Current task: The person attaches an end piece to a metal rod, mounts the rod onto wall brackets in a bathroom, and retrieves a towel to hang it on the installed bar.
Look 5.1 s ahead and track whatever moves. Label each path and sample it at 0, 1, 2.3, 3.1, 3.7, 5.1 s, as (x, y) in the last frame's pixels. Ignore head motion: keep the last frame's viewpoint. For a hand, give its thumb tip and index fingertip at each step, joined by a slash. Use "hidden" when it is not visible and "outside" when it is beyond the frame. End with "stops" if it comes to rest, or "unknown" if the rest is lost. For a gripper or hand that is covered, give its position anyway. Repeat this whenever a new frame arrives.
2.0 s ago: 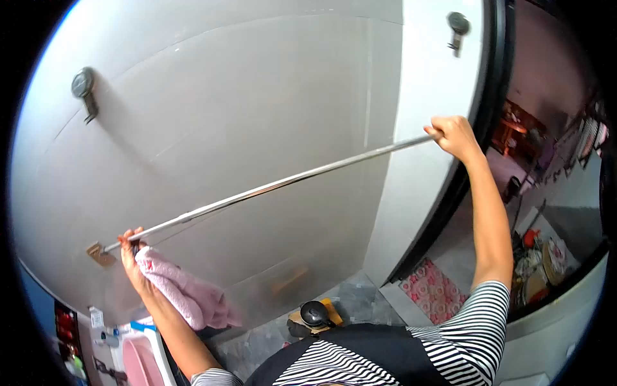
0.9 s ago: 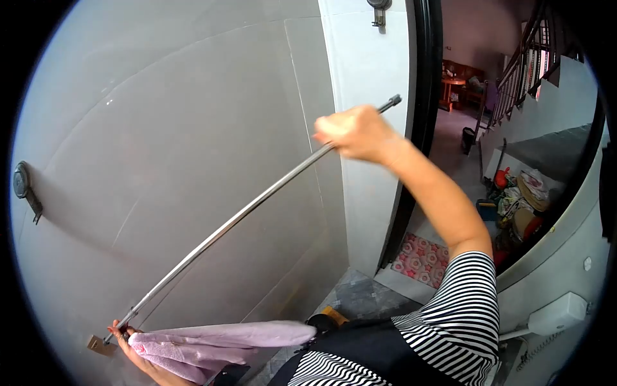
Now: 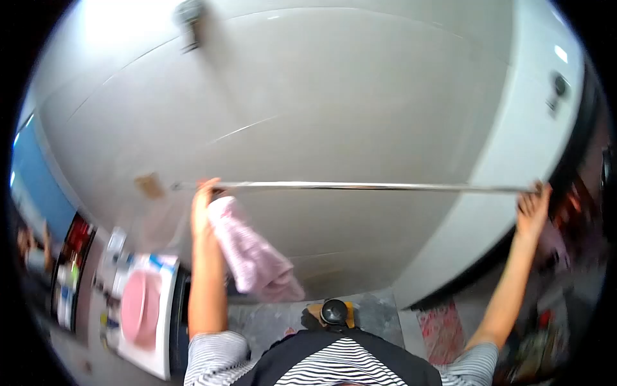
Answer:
long metal rod: (357, 186) (342, 221) (338, 217) (341, 245) (345, 251) (353, 238)
pink towel: (253, 256) (243, 254) (250, 257) (255, 275) (257, 276) (224, 251)
left hand: (204, 184)/(214, 181) (190, 184)/(199, 190) (228, 185)/(234, 191) (231, 218)/(248, 217) (213, 225)/(230, 220) (182, 199)/(188, 196)
right hand: (546, 185)/(536, 183) (537, 241)/(531, 238) (522, 249)/(517, 246) (534, 268)/(529, 266) (531, 256)/(524, 251) (501, 241)/(497, 242)

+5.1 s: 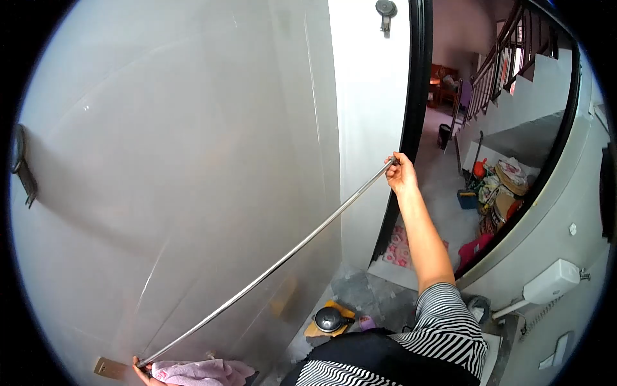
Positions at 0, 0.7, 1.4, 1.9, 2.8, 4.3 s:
long metal rod: (275, 266) (266, 138) (271, 83) (260, 69) (246, 77) (181, 114)
pink towel: (201, 372) (208, 359) (161, 336) (141, 327) (159, 333) (168, 338)
left hand: (128, 361)/(129, 354) (120, 355)/(114, 343) (86, 314)/(84, 300) (46, 291)/(51, 277) unknown
right hand: (395, 151)/(392, 155) (388, 48)/(380, 47) (382, 33)/(377, 35) (381, 34)/(378, 35) (380, 41)/(377, 41) (392, 38)/(382, 37)

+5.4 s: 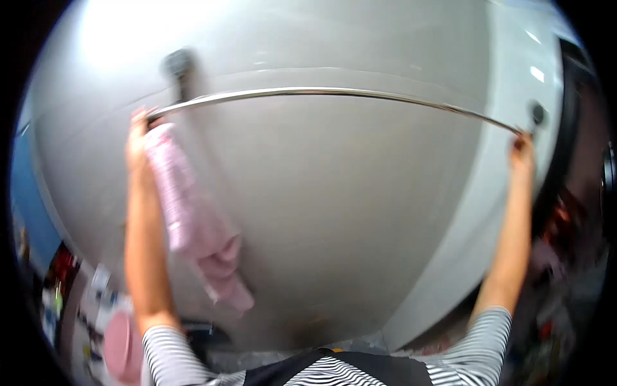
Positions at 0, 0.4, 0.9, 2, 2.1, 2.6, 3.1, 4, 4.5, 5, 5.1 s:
long metal rod: (347, 93) (355, 93) (374, 94) (292, 93) (290, 93) (315, 88) (319, 94) (318, 91) stops
pink towel: (198, 222) (219, 226) (231, 227) (209, 236) (209, 235) (206, 228) (207, 222) stops
left hand: (142, 108)/(156, 107) (156, 112)/(179, 111) (170, 107)/(199, 106) (185, 107)/(207, 108) (187, 107)/(205, 106) (202, 99)/(194, 90) (203, 101)/(196, 91) (200, 100)/(195, 87) stops
right hand: (526, 134)/(526, 134) (542, 136)/(539, 134) (544, 137)/(537, 134) (227, 96)/(200, 94) (225, 89)/(200, 86) (233, 89)/(212, 85) (242, 92)/(222, 86) (246, 89)/(220, 84) (244, 88)/(222, 83) stops

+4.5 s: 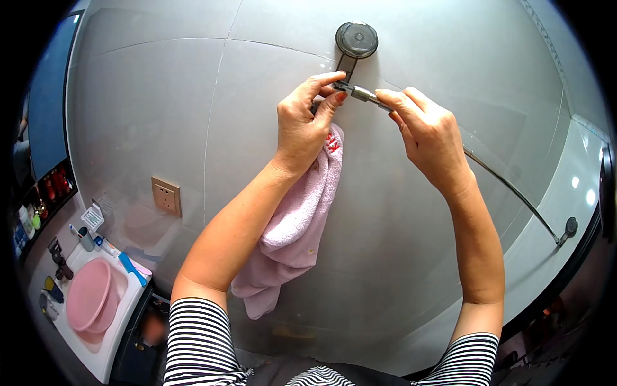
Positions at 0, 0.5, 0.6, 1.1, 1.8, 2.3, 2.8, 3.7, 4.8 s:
long metal rod: (477, 160) (475, 158) (476, 158) (478, 158) (496, 183) (503, 187) (505, 188) (473, 167) (503, 186)
pink towel: (291, 227) (294, 227) (294, 227) (296, 228) (313, 235) (306, 230) (295, 220) (310, 244) (455, 277)
left hand: (343, 96)/(345, 78) (342, 93)/(343, 75) (341, 92)/(342, 74) (332, 91)/(340, 74) (329, 90)/(343, 80) (323, 86)/(336, 76) (312, 83)/(321, 74) (328, 86)/(339, 75) (495, 184)/(498, 174)
right hand: (402, 112)/(386, 95) (397, 110)/(381, 91) (397, 109)/(380, 90) (396, 109)/(378, 89) (489, 144)/(494, 146) (556, 242)/(549, 233) (559, 241)/(557, 236) (554, 236)/(551, 229) (554, 233)/(551, 228)

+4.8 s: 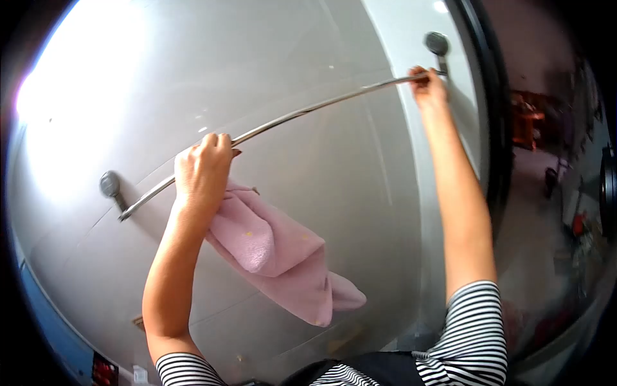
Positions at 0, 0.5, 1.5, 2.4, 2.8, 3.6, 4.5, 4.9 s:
long metal rod: (294, 115) (287, 117) (298, 112) (296, 113) (293, 112) (309, 106) (333, 99) (334, 98)
pink towel: (275, 253) (206, 285) (218, 284) (218, 280) (214, 277) (227, 276) (443, 151) (427, 169)
left hand: (234, 153)/(218, 150) (181, 181)/(170, 181) (175, 179)/(169, 175) (175, 179)/(169, 179) (176, 176)/(169, 176) (178, 170)/(177, 151) (439, 77)/(430, 73) (433, 75)/(425, 73)
right hand: (432, 69)/(422, 69) (430, 69)/(423, 71) (432, 70)/(425, 70) (434, 73)/(425, 70) (434, 71)/(425, 68) (447, 83)/(438, 82) (445, 74)/(441, 75) (442, 74)/(438, 74)

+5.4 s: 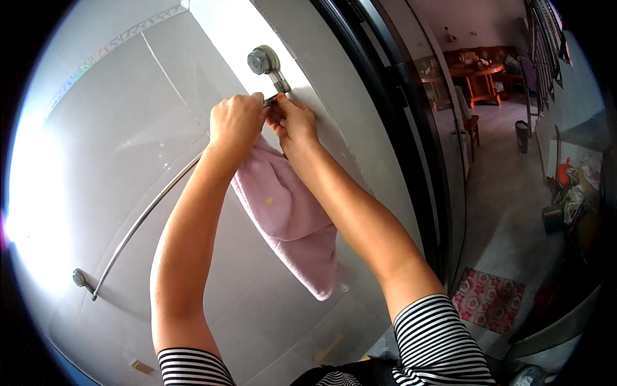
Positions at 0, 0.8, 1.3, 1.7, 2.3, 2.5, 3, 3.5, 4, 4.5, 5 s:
pink towel: (289, 214) (281, 221) (287, 215) (286, 220) (279, 220) (282, 220) (281, 221) (282, 222) (279, 221) (288, 220) (281, 220)
left hand: (261, 108)/(252, 112) (261, 110)/(250, 112) (264, 109)/(251, 112) (261, 112)/(247, 115) (253, 114)/(243, 119) (246, 117)/(243, 119) (258, 113)/(246, 115) (262, 111)/(250, 112) (257, 114)/(244, 117) (261, 111)/(250, 112) (255, 118)/(242, 119)

